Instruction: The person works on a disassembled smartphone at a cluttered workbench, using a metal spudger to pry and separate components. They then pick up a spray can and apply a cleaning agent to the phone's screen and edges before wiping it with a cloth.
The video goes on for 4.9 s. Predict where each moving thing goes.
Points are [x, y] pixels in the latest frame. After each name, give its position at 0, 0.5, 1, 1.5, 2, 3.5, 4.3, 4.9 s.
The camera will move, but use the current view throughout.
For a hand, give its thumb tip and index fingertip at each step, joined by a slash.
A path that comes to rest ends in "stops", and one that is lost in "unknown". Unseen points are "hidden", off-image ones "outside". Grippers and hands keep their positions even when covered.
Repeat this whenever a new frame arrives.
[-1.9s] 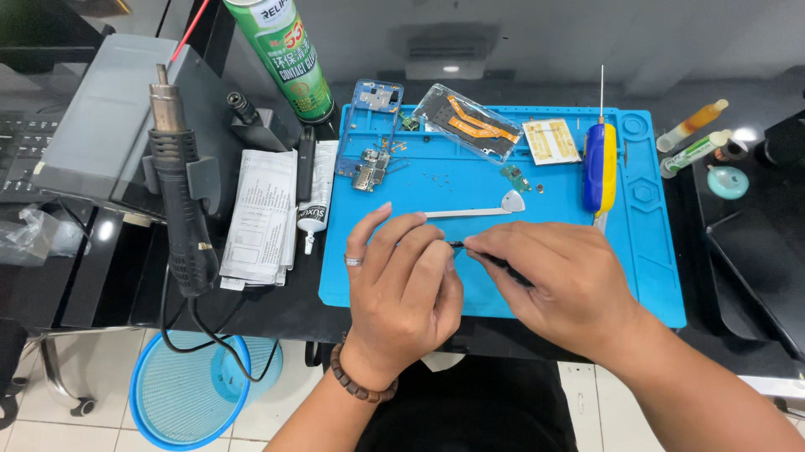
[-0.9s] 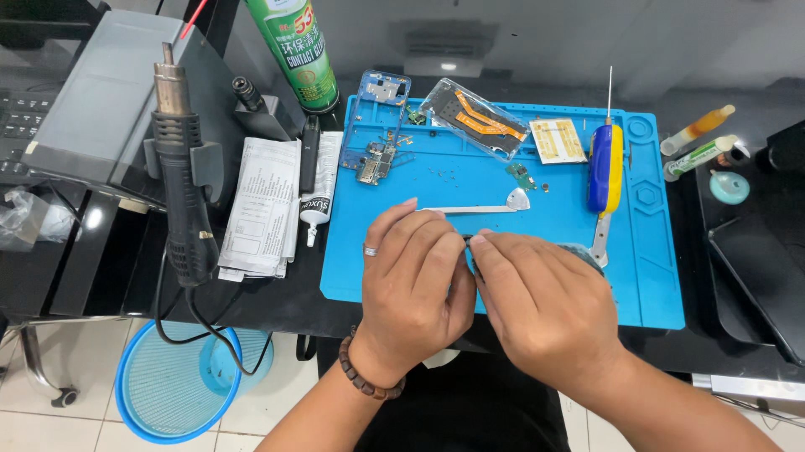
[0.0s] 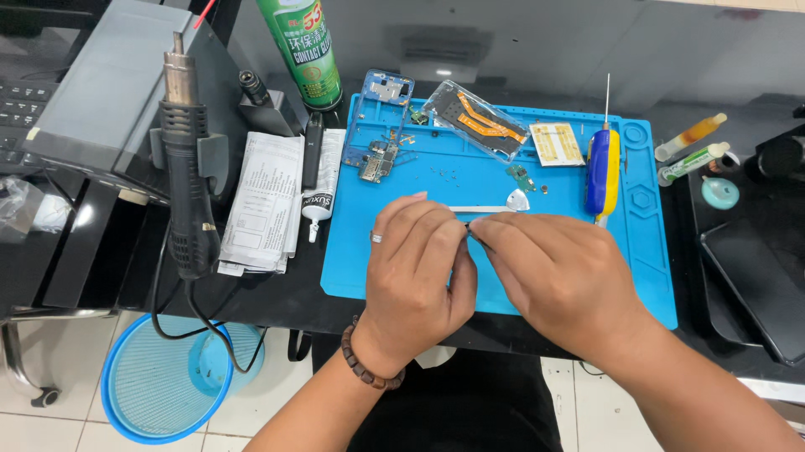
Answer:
black smartphone: [447, 239] [447, 232] [437, 240] [446, 250] [453, 261] [450, 251] [457, 255] [453, 259]
worn dark plastic pry card: [485, 246] [488, 237] [510, 256] [511, 258] [498, 267] [521, 277] [522, 259] [493, 276]
left hand: [456, 244]/[467, 241] [457, 245]/[468, 239] [447, 259]/[461, 248] [460, 263]/[462, 262] [461, 290]/[465, 280] [461, 270]/[465, 267] [468, 274]/[470, 271] [463, 272]/[467, 274]
right hand: [495, 243]/[479, 236] [486, 237]/[480, 231] [485, 249]/[482, 240] [492, 260]/[485, 251] [498, 275]/[490, 273] [493, 264]/[490, 261] [499, 285]/[488, 271] [494, 287]/[485, 269]

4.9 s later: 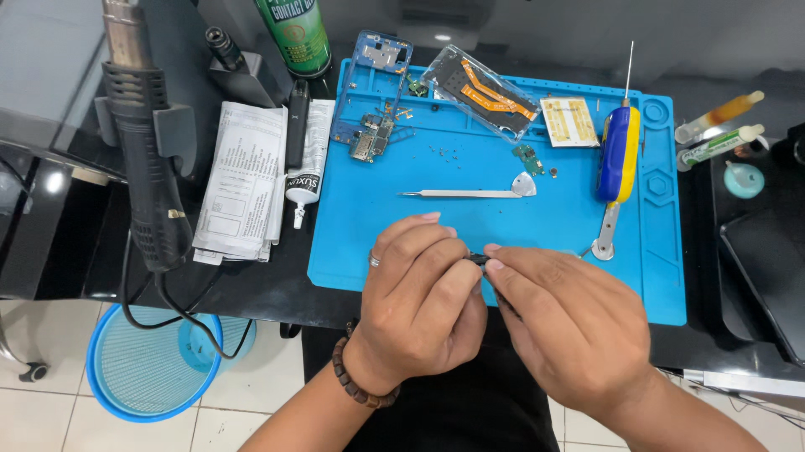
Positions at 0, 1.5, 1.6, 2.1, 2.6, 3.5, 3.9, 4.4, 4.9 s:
black smartphone: [458, 264] [469, 264] [468, 265] [466, 264] [464, 259] [472, 235] [473, 228] [476, 224] [438, 256]
worn dark plastic pry card: [503, 282] [511, 284] [510, 283] [498, 264] [498, 254] [528, 236] [520, 235] [507, 235] [543, 250]
left hand: [470, 280]/[473, 281] [485, 282]/[488, 285] [484, 279]/[487, 284] [479, 279]/[483, 280] [482, 273]/[482, 271] [488, 248]/[484, 250] [493, 246]/[486, 242] [494, 242]/[486, 241] [395, 225]/[463, 209]
right hand: [505, 296]/[494, 274] [497, 286]/[502, 270] [497, 285]/[502, 268] [503, 278]/[498, 260] [502, 268]/[498, 253] [493, 243]/[496, 232] [493, 234]/[500, 239] [488, 230]/[490, 234] [486, 226]/[495, 245]

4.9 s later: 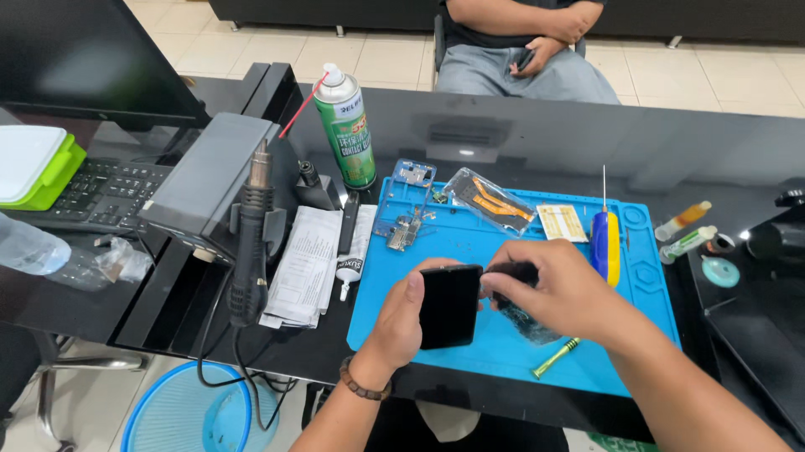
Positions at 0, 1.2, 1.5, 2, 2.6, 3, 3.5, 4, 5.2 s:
black smartphone: [448, 306] [416, 334] [410, 333] [406, 328] [409, 336] [402, 342] [397, 347] [399, 344] [439, 437]
worn dark plastic pry card: [525, 304] [465, 297] [465, 297] [465, 297] [465, 297] [465, 297] [465, 297] [465, 297] [503, 407]
green spray can with red straw: [348, 131] [348, 131] [417, 62] [615, 309] [585, 307] [615, 286] [356, 94] [332, 128] [359, 156]
left hand: [416, 280]/[467, 275] [377, 296]/[438, 295] [368, 296]/[430, 290] [365, 296]/[428, 287] [365, 303]/[428, 294] [358, 304]/[425, 298] [359, 307]/[425, 303] [363, 305]/[429, 305] [397, 399]/[467, 407]
right hand: [482, 286]/[490, 301] [326, 132]/[331, 56] [415, 29]/outside [569, 327]/[582, 283] [556, 322]/[554, 285] [569, 296]/[612, 230] [345, 75]/outside [316, 127]/[330, 62] [472, 391]/[483, 398]

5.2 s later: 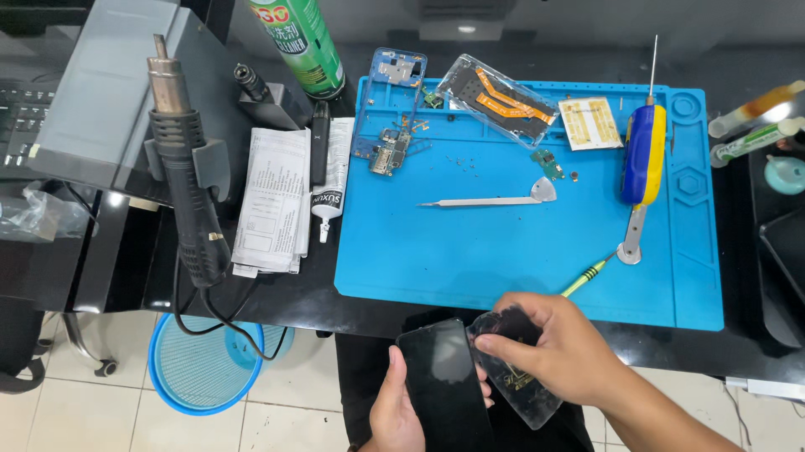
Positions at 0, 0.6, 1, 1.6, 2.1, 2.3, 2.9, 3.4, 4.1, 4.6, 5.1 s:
black smartphone: [444, 387] [452, 404] [460, 415] [461, 407] [464, 403] [466, 406] [464, 402] [467, 404] [466, 406] stops
left hand: [396, 352]/[474, 351] [403, 369]/[464, 369] [416, 369]/[499, 386] [417, 364]/[502, 396] [422, 355]/[506, 395] [421, 360]/[504, 391] [424, 357]/[504, 401] [423, 360]/[505, 398] [425, 361]/[506, 399] [424, 361]/[506, 404] [426, 366]/[506, 413]
right hand: [480, 343]/[492, 350] [481, 349]/[488, 358] [489, 349]/[494, 352] [491, 347]/[496, 351] [488, 343]/[493, 340] [493, 346]/[502, 348] [490, 344]/[503, 352] [496, 349]/[509, 359] [483, 350]/[494, 358] [476, 347]/[490, 357] [479, 355]/[487, 362]

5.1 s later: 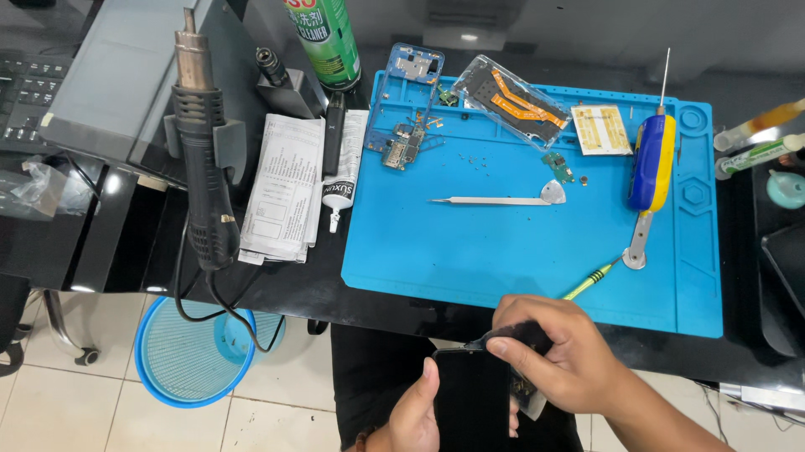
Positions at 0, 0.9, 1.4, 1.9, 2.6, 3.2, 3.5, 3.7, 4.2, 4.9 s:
black smartphone: [472, 404] [467, 416] [468, 422] [480, 424] [487, 425] [489, 428] [488, 423] [476, 403] [421, 357] [388, 368]
worn dark plastic pry card: [522, 364] [511, 373] [523, 386] [552, 384] [555, 385] [535, 380] [528, 370] [510, 348] [446, 297] [400, 268]
green spray can with red straw: [326, 35] [326, 35] [326, 35] [326, 35] [326, 35] [326, 35] [326, 35] [326, 35] [326, 35] [579, 264]
left hand: [433, 358]/[512, 407] [422, 371]/[490, 373] [426, 365]/[509, 417] [436, 371]/[503, 393] [450, 371]/[527, 434] [457, 372]/[527, 445] [457, 369]/[524, 423] [445, 353]/[518, 408] [378, 337]/[456, 329] [338, 321]/[422, 321]
right hand: [494, 346]/[500, 353] [486, 350]/[494, 359] [495, 354]/[497, 356] [516, 360]/[514, 363] [510, 369]/[507, 370] [492, 371]/[493, 367] [476, 366]/[479, 366] [453, 360]/[445, 338] outside [561, 326]/[533, 241]

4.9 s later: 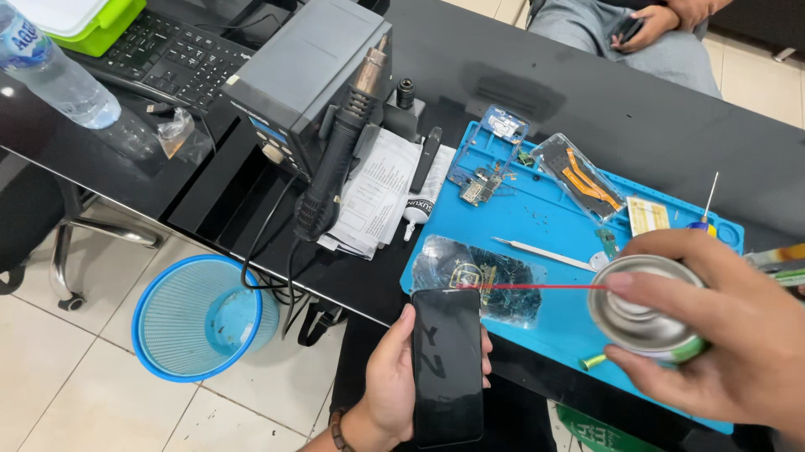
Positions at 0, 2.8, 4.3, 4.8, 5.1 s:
black smartphone: [448, 367] hidden [484, 349] [449, 321] [448, 320]
worn dark plastic pry card: [479, 282] [553, 340] [564, 352] [522, 385] [525, 382]
green spray can with red straw: [648, 314] [471, 86] stops
right hand: [625, 361]/[628, 279] [517, 331]/[530, 343] [555, 324]/[557, 337] [529, 347]/[520, 352] [522, 348]/[519, 356]

